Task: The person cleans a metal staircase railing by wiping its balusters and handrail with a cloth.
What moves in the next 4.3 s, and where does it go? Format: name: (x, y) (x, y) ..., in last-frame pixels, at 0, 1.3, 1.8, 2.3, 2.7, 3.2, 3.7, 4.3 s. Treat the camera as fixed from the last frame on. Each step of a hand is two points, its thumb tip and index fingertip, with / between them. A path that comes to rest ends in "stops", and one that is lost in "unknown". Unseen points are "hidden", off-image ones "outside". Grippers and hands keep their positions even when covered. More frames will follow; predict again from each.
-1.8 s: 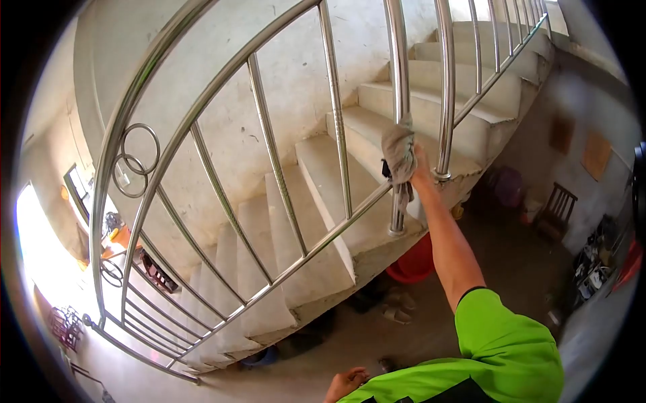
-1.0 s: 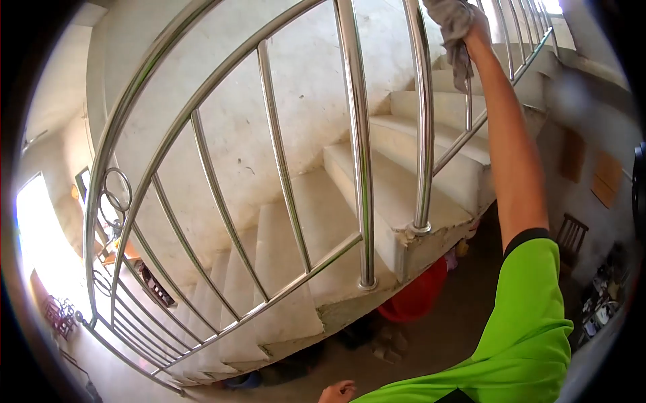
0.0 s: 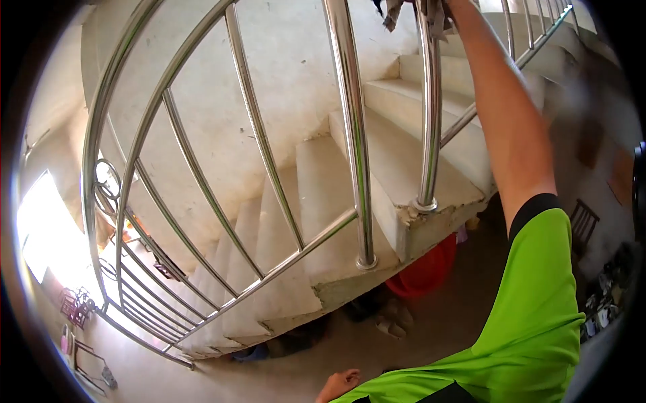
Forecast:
gray cleaning cloth: (414, 10) (419, 109) (417, 18) outside outside outside (430, 53) (423, 109)
left hand: (357, 377)/(358, 370) (342, 379)/(342, 375) unknown
right hand: outside (429, 107)/(438, 91) unknown

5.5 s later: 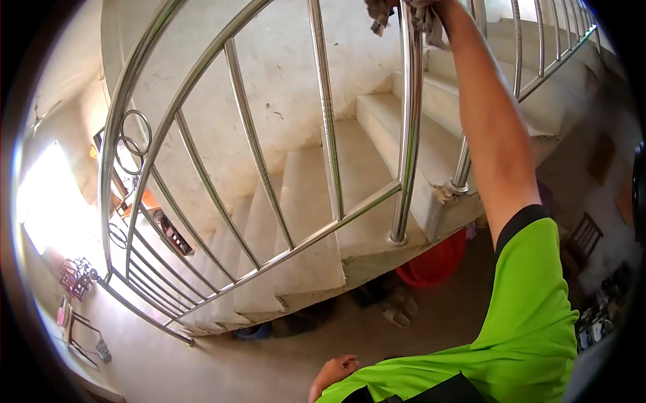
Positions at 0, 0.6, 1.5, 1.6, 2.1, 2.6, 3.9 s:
gray cleaning cloth: (409, 13) (413, 98) (414, 73) (412, 16) (412, 3) (412, 15) (409, 179)
right hand: outside (429, 82)/(414, 81) (441, 57)/(431, 54) (435, 1)/outside outside outside (418, 150)/(402, 156)

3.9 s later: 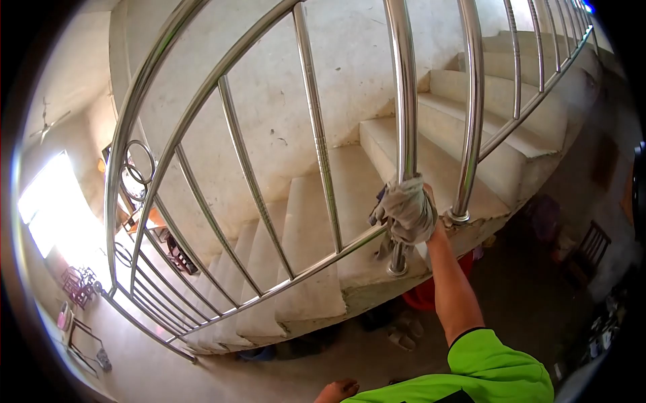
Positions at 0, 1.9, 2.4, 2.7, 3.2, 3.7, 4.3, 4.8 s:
gray cleaning cloth: (406, 212) hidden (350, 342) (363, 305) outside outside outside (232, 26)

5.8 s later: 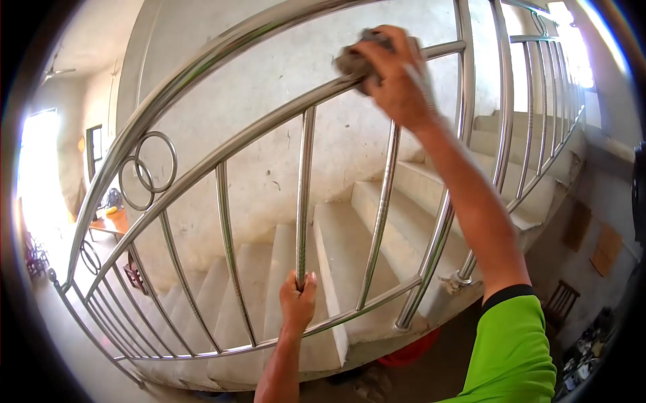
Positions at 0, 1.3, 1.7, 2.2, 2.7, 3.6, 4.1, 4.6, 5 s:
gray cleaning cloth: (363, 60) (286, 3) outside (383, 0) outside outside (281, 12) (295, 10) (437, 8)
right hand: (371, 75)/(357, 48) (296, 17)/outside outside outside outside outside (285, 6)/outside (310, 4)/outside outside

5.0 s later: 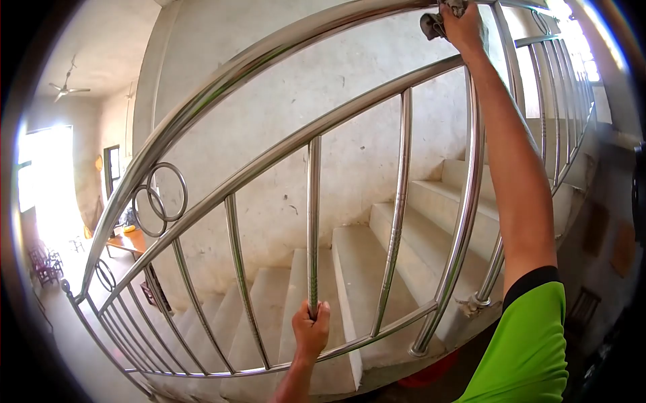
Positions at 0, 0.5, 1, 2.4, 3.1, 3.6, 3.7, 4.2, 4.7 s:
gray cleaning cloth: (438, 20) (368, 23) (219, 108) (463, 30) (446, 71) (398, 87) (367, 86) (257, 143) (381, 153)
right hand: (441, 4)/outside (368, 17)/(355, 16) (214, 115)/(208, 109) (460, 15)/(467, 11) (423, 54)/(441, 58) (373, 75)/(389, 78) (359, 81)/(377, 82) (256, 156)/(267, 134) (391, 149)/(394, 108)

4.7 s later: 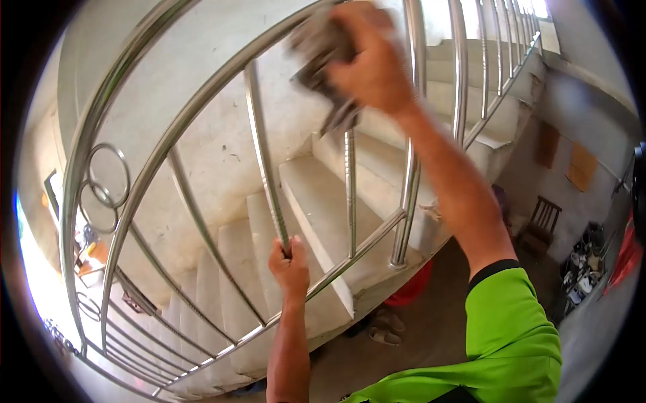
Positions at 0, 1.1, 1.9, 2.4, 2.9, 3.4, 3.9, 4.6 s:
gray cleaning cloth: (325, 60) (464, 121) (487, 151) (512, 35) (477, 8) (476, 22) (474, 36) (478, 67)
left hand: (296, 238)/(295, 252) (286, 234)/(292, 246) (283, 237)/(287, 246) (277, 240)/(281, 248) (276, 241)/(281, 249) unknown
right hand: (335, 56)/(335, 15) (463, 132)/(470, 119) (486, 143)/(481, 137) (516, 17)/(521, 16) outside unknown

